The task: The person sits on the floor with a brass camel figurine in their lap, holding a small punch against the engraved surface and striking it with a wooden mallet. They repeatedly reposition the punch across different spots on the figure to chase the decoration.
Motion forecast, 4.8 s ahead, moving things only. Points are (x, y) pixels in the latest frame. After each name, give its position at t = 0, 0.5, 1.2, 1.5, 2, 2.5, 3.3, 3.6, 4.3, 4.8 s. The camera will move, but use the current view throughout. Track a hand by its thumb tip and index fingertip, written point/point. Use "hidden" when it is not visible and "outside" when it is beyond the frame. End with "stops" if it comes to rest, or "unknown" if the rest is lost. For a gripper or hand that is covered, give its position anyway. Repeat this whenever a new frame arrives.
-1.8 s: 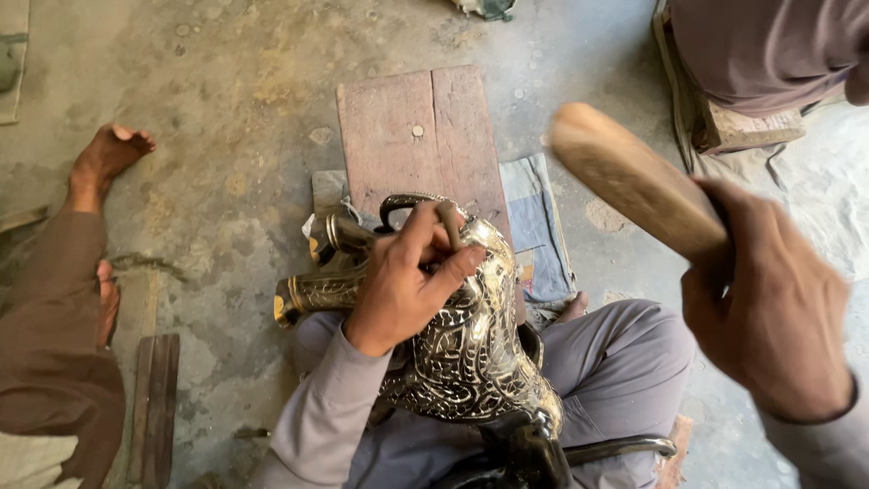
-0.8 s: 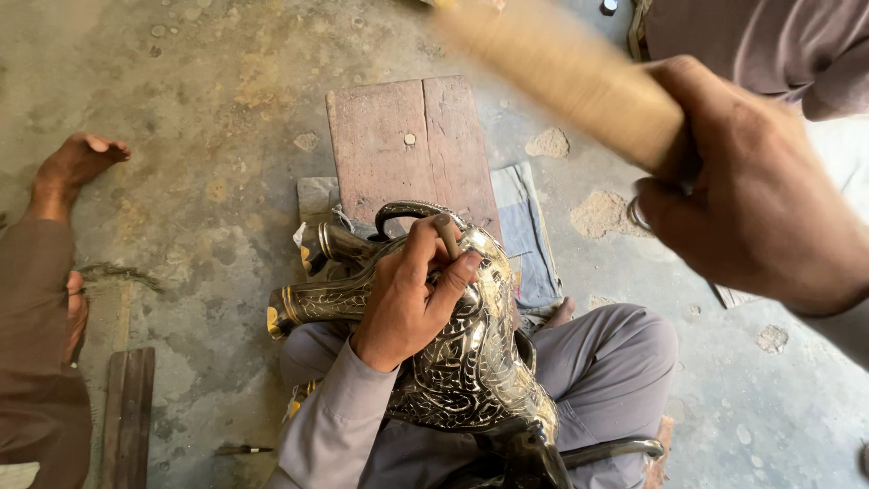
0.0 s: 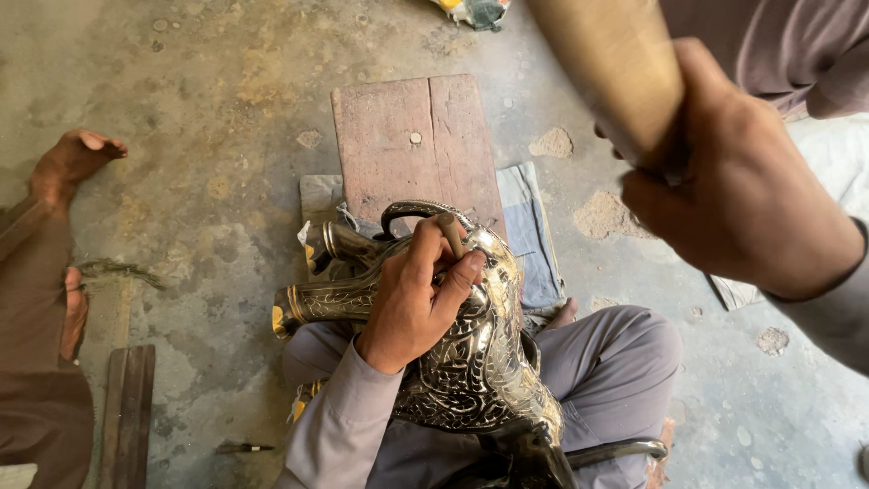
wooden mallet stick: (618, 75) (597, 76) (541, 145) (562, 183) (574, 155) (589, 186) (582, 178) (589, 141) (584, 173) (579, 179)
left hand: (478, 254)/(460, 243) (479, 252)/(461, 243) (474, 256)/(460, 239) (474, 257)/(460, 237) (481, 257)/(467, 234) (480, 258)/(469, 221) (483, 258)/(463, 251) (479, 258)/(468, 228) (483, 261)/(466, 246) (479, 262)/(464, 247)
right hand: (632, 170)/(620, 106) (649, 146)/(618, 72) (669, 180)/(634, 118) (667, 183)/(627, 126) (688, 186)/(665, 121) (707, 187)/(663, 125) (668, 168)/(631, 120) (680, 162)/(643, 98) (671, 152)/(633, 101) (669, 165)/(628, 115)

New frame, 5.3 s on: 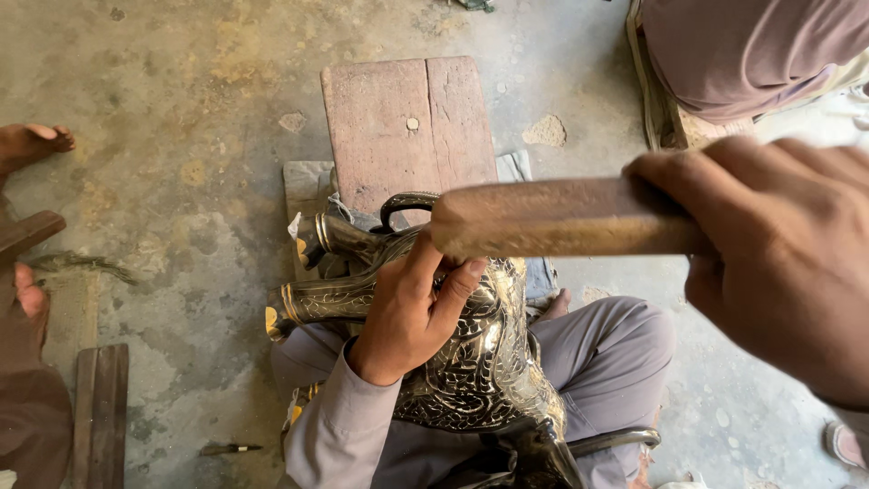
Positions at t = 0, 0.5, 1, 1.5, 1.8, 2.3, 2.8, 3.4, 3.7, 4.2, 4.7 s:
wooden mallet stick: (591, 219) (634, 279) (640, 317) (657, 269) (691, 151) (654, 129) (706, 117) (619, 201) (626, 191) (669, 184) (638, 288)
small metal punch: (454, 262) (332, 311) (402, 283) (469, 241) (471, 230) (475, 228) (480, 229) (485, 238) (487, 230) (489, 234) (546, 320)
left hand: (478, 264)/(465, 243) (367, 314)/(348, 297) (432, 293)/(413, 284) (480, 265)/(465, 225) (480, 264)/(469, 222) (480, 262)/(469, 219) (484, 264)/(473, 221) (485, 266)/(482, 221) (486, 269)/(482, 221) (486, 268)/(484, 226) (564, 347)/(553, 320)
right hand: (697, 226)/(664, 178) (655, 309)/(664, 275) (616, 349)/(634, 337) (631, 325)/(648, 302) (670, 255)/(718, 173) (662, 223)/(689, 147) (667, 222)/(707, 153) (691, 205)/(674, 167) (709, 223)/(690, 165) (702, 259)/(710, 190) (610, 369)/(599, 323)

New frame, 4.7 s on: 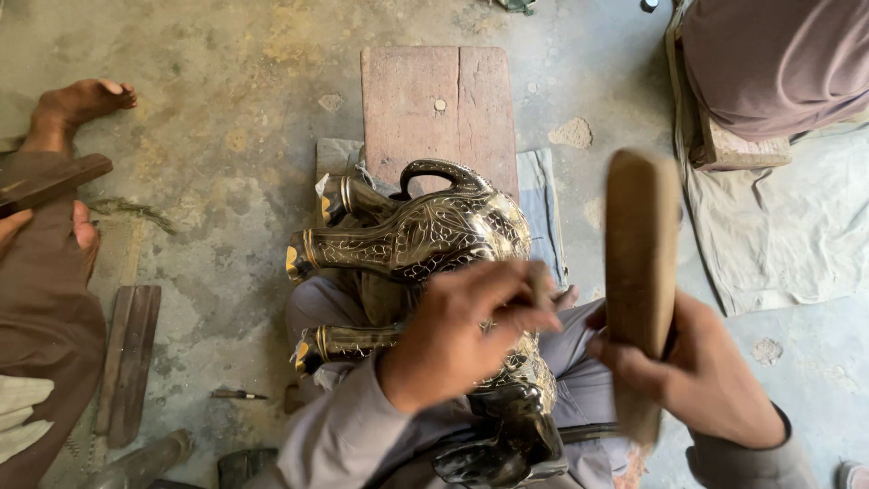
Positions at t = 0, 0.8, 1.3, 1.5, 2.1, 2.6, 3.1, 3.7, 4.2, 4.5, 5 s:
wooden mallet stick: (639, 278) (756, 304) (738, 171) (652, 158) (648, 112) (596, 120) (540, 193) (609, 106) (575, 129) (528, 202) (523, 186)
small metal punch: (540, 288) (428, 205) (491, 224) (497, 227) (497, 218) (493, 221) (483, 232) (483, 225) (482, 228) (475, 237) (475, 234)
engraved brass animal figurine: (455, 278) (455, 278) (445, 292) stops
left hand: (555, 315)/(548, 289) (450, 228)/(442, 184) (503, 253)/(503, 214) (505, 257)/(509, 215) (503, 253)/(508, 209) (500, 253)/(496, 224) (496, 254)/(492, 229) (492, 255)/(494, 227) (491, 259)/(492, 224) (488, 266)/(492, 232) (485, 260)/(481, 233)
right hand: (603, 353)/(598, 311) (721, 367)/(743, 308) (658, 301)/(716, 238) (645, 277)/(686, 224) (627, 227)/(646, 163) (627, 228)/(639, 164) (658, 210)/(636, 189) (588, 230)/(603, 193) (596, 225)/(603, 178) (642, 211)/(622, 182) (620, 218)/(612, 180)

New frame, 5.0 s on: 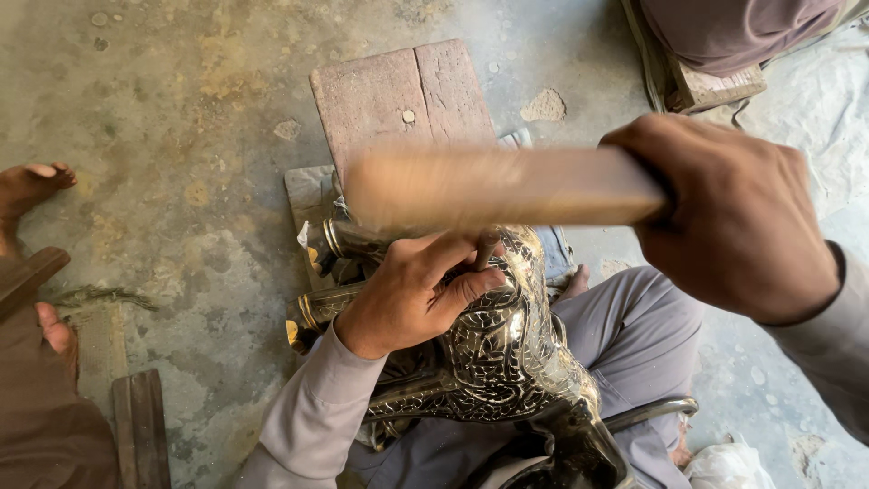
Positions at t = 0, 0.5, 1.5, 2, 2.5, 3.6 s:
wooden mallet stick: (523, 187) (554, 150) (667, 122) (618, 127) (630, 127) (512, 239)
small metal punch: (485, 253) (485, 253) (484, 255) (479, 259) (477, 262) (467, 286)
left hand: (502, 279)/(491, 249) (503, 281)/(495, 247) (497, 284)/(491, 244) (493, 286)/(486, 248) (491, 290)/(485, 251) (491, 298)/(491, 263)
right hand: (633, 200)/(619, 164) (622, 219)/(636, 169) (603, 238)/(621, 213) (612, 238)/(625, 188) (594, 242)/(611, 206) (641, 231)/(627, 197)

